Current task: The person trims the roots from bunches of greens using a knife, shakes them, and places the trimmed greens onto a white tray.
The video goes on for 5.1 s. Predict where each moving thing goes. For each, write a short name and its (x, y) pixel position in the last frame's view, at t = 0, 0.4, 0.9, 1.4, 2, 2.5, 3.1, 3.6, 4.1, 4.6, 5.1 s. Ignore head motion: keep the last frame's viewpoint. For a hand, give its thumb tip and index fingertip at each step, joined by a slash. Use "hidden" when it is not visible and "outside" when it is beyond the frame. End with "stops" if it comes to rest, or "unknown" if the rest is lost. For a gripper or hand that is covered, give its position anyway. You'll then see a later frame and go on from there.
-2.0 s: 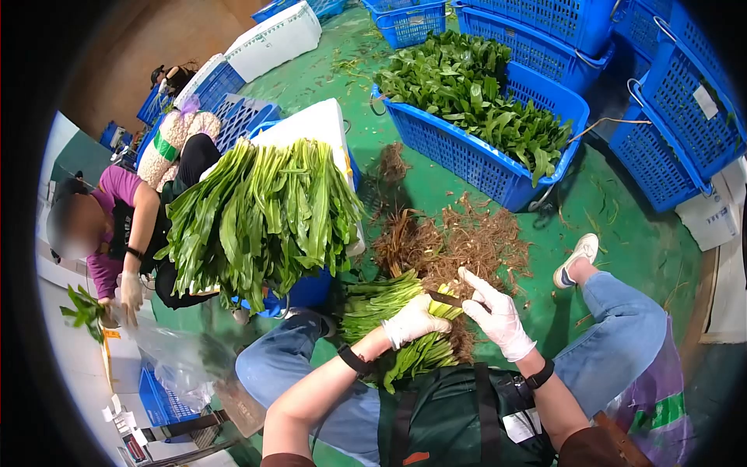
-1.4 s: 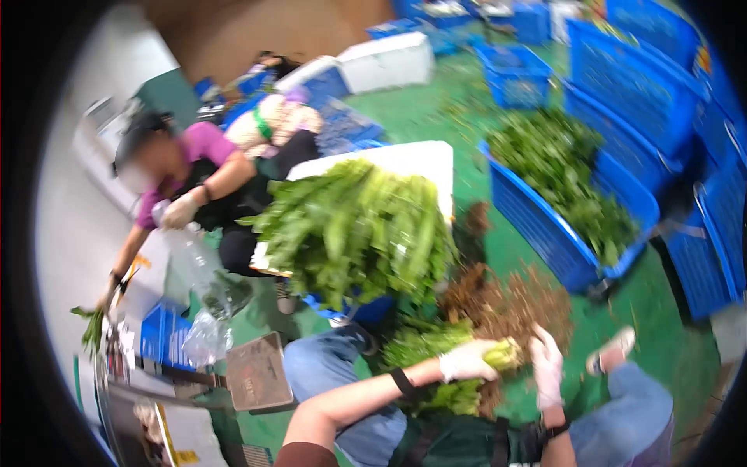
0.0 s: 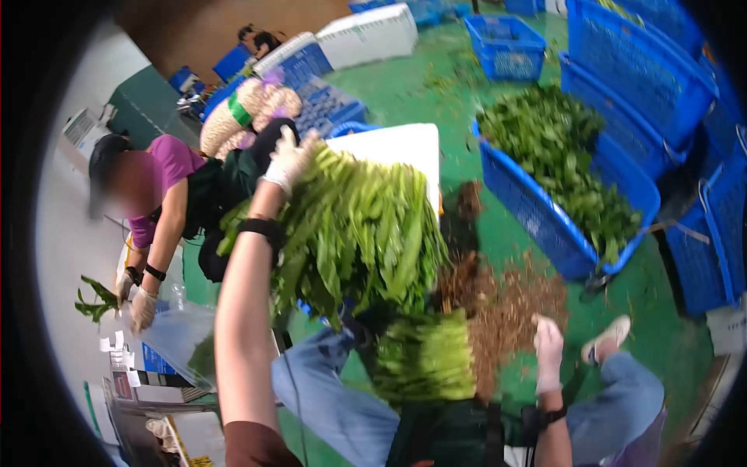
small knife: hidden (535, 329) (524, 323) (522, 321) (525, 332) (531, 348) (537, 337) (512, 349) (525, 354) (523, 347) (508, 347)
bunch of long-leaf greens: hidden hidden (430, 329) (424, 324) (462, 358) (468, 365) (474, 373) (464, 372) stops
left hand: (315, 134)/(285, 130) (469, 324)/(477, 311) (452, 334)/(454, 317) (446, 324)/(444, 302) (496, 340)/(501, 338) (504, 370)/(506, 354) (506, 367)/(508, 352) (492, 354)/(495, 346) (496, 368)/(502, 352) (493, 354)/(497, 352) (498, 363)/(499, 362)
right hand: (543, 322)/(535, 319) (539, 332)/(534, 325) (528, 330)/(524, 324) (528, 334)/(525, 328) (534, 352)/(529, 333) (508, 354)/(515, 352) (516, 346)/(520, 350) (520, 362)/(519, 351) (514, 352)/(513, 349) (526, 359)/(525, 346) (517, 363)/(514, 350)

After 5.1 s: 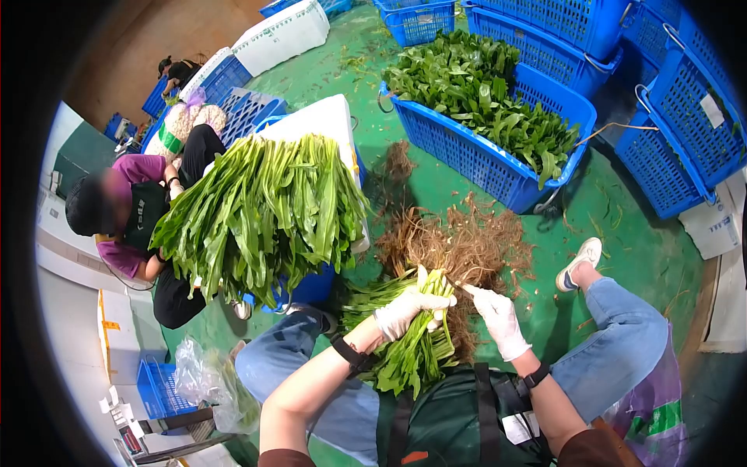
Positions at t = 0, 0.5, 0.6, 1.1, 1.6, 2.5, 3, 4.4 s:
small knife: (460, 286) (464, 288) (464, 289) (474, 284) (492, 285) (465, 285) (441, 289) (465, 287)
bunch of long-leaf greens: (420, 326) (424, 321) (423, 321) (411, 317) (430, 330) (417, 320) (397, 320) (412, 333)
left hand: (449, 303)/(452, 302) (452, 312)/(454, 305) (453, 313)/(453, 305) (442, 312)/(447, 298) (453, 344)/(455, 320) (451, 322)/(455, 308) (438, 312)/(429, 298) (430, 333)/(437, 320)
right hand: (475, 300)/(469, 288) (470, 297)/(465, 282) (471, 297)/(465, 283) (476, 297)/(470, 272) (472, 285)/(472, 287) (482, 298)/(473, 287) (460, 300)/(463, 279) (471, 280)/(450, 295)

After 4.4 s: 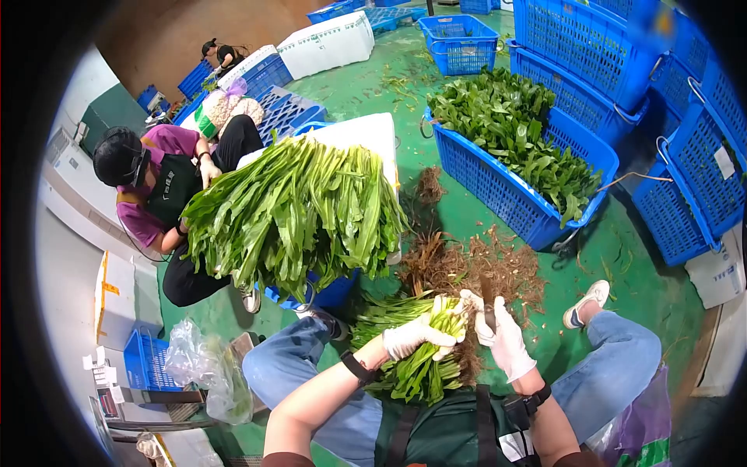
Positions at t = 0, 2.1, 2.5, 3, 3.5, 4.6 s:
small knife: (489, 306) hidden (495, 303) (509, 300) (501, 298) (495, 316)
bunch of long-leaf greens: (430, 346) (265, 209) (262, 203) (262, 203) (262, 203) hidden
bunch of long-leaf greens: hidden hidden hidden (400, 310) (405, 318) (447, 335)
left hand: (455, 342)/(461, 333) (293, 166)/(255, 157) (279, 156)/(248, 123) (424, 302)/(425, 286) (427, 329)/(425, 312) (469, 313)/(472, 307)
right hand: (495, 300)/(474, 312) (504, 300)/(492, 305) (502, 296)/(490, 302) (514, 298)/(498, 301) (507, 294)/(493, 299) (483, 318)/(486, 308)

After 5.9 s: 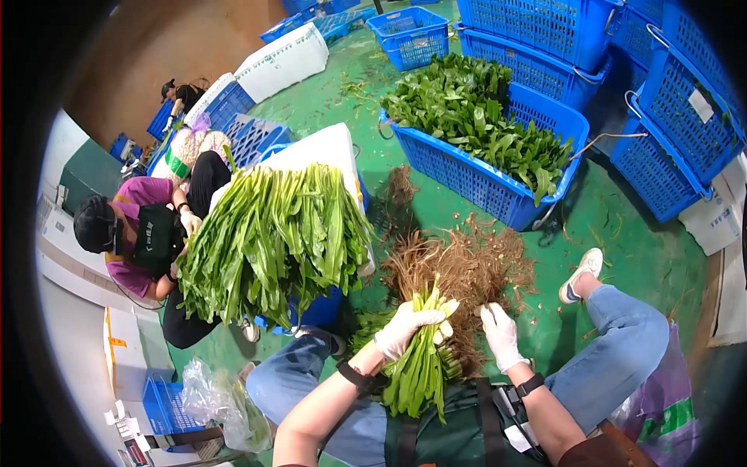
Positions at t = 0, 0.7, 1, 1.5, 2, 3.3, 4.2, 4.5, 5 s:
small knife: (488, 309) (484, 309) (467, 305) (463, 307) (483, 302) (452, 314) (454, 314) (516, 277) (505, 278)
bunch of long-leaf greens: (420, 344) (424, 349) (431, 356) (415, 352) (416, 345) (417, 351) (403, 348) (414, 346) (181, 264)
left hand: (443, 314)/(450, 308) (443, 307)/(453, 311) (445, 311)/(452, 325) (450, 321)/(458, 324) (444, 327)/(455, 314) (456, 339)/(459, 337) (447, 336)/(432, 323) (440, 328)/(449, 313) (192, 211)/(189, 184)
right hand: (484, 314)/(482, 313) (482, 311)/(485, 300) (473, 315)/(472, 306) (475, 319)/(474, 312) (484, 310)/(482, 308) (466, 327)/(458, 304) (463, 322)/(457, 306) (522, 286)/(509, 285) (511, 284)/(495, 289)

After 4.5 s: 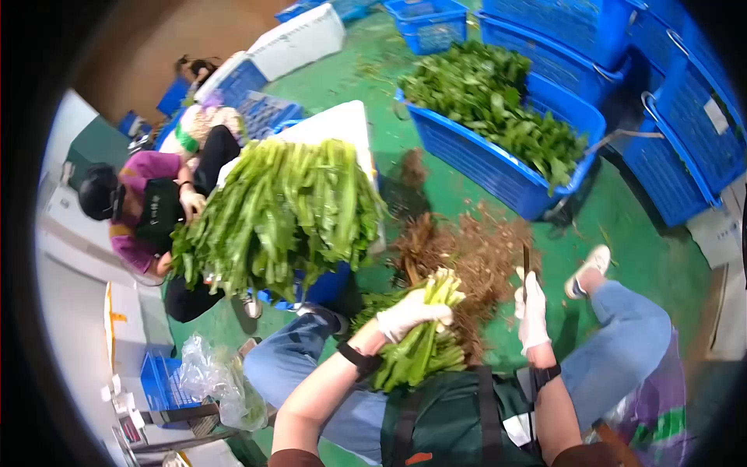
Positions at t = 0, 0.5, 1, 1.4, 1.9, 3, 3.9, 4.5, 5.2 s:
small knife: (526, 264) (515, 264) (511, 267) (516, 265) (511, 257) (486, 285) (469, 301) (504, 275) (470, 308)
bunch of long-leaf greens: (420, 327) (188, 230) (255, 206) (240, 189) (240, 189) hidden hidden hidden hidden
bunch of long-leaf greens: hidden hidden hidden hidden (396, 308) (420, 310) (410, 308) (428, 320) (424, 319)
left hand: (450, 309)/(458, 295) (203, 173)/(202, 148) (273, 151)/(252, 142) (413, 252)/(432, 227) (421, 312)/(419, 294) (438, 300)/(446, 285) (421, 282)/(426, 277) (449, 291)/(450, 293) (439, 282)/(432, 299)
right hand: (532, 274)/(518, 272) (521, 271)/(504, 275) (508, 268)/(495, 267) (514, 264)/(502, 262) (506, 266)/(497, 267) (474, 284)/(468, 279) (467, 306)/(456, 321) (506, 283)/(495, 281) (470, 314)/(472, 316)

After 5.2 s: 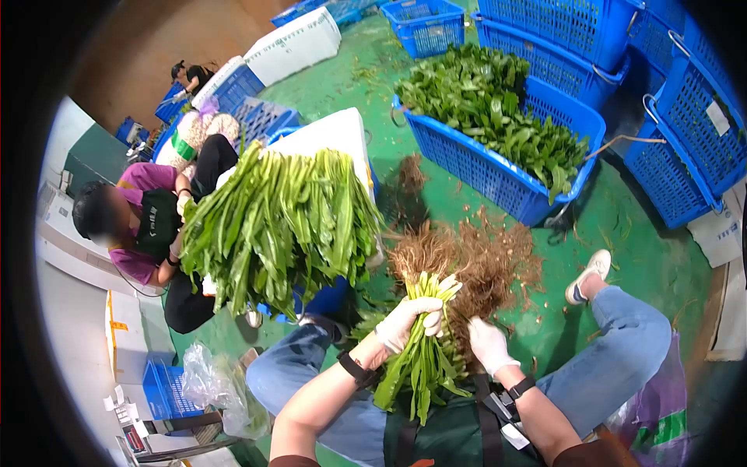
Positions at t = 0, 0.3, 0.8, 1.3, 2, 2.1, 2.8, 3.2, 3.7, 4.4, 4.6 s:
small knife: (470, 319) (485, 297) (479, 305) (491, 296) (473, 313) (472, 313) (500, 289) (496, 290) (477, 302) (476, 315) (471, 316)
bunch of long-leaf greens: (424, 336) (419, 341) (423, 350) (421, 351) (422, 353) (420, 353) (417, 356) (419, 350) (418, 349) (425, 365) (425, 370)
left hand: (439, 299)/(431, 316) (444, 311)/(442, 319) (447, 305)/(459, 303) (449, 314)/(462, 311) (453, 318)/(461, 308) (453, 319)/(461, 309) (454, 318)/(462, 316) (449, 309)/(455, 306) (443, 307)/(454, 307) (454, 323)/(467, 332) (461, 330)/(471, 338)
right hand: (470, 325)/(473, 327) (495, 303)/(479, 302) (489, 317)/(483, 298) (496, 308)/(489, 293) (482, 319)/(469, 305) (480, 319)/(466, 308) (491, 309)/(485, 288) (492, 302)/(484, 298) (481, 309)/(475, 299) (481, 317)/(470, 310) (479, 320)/(474, 325)

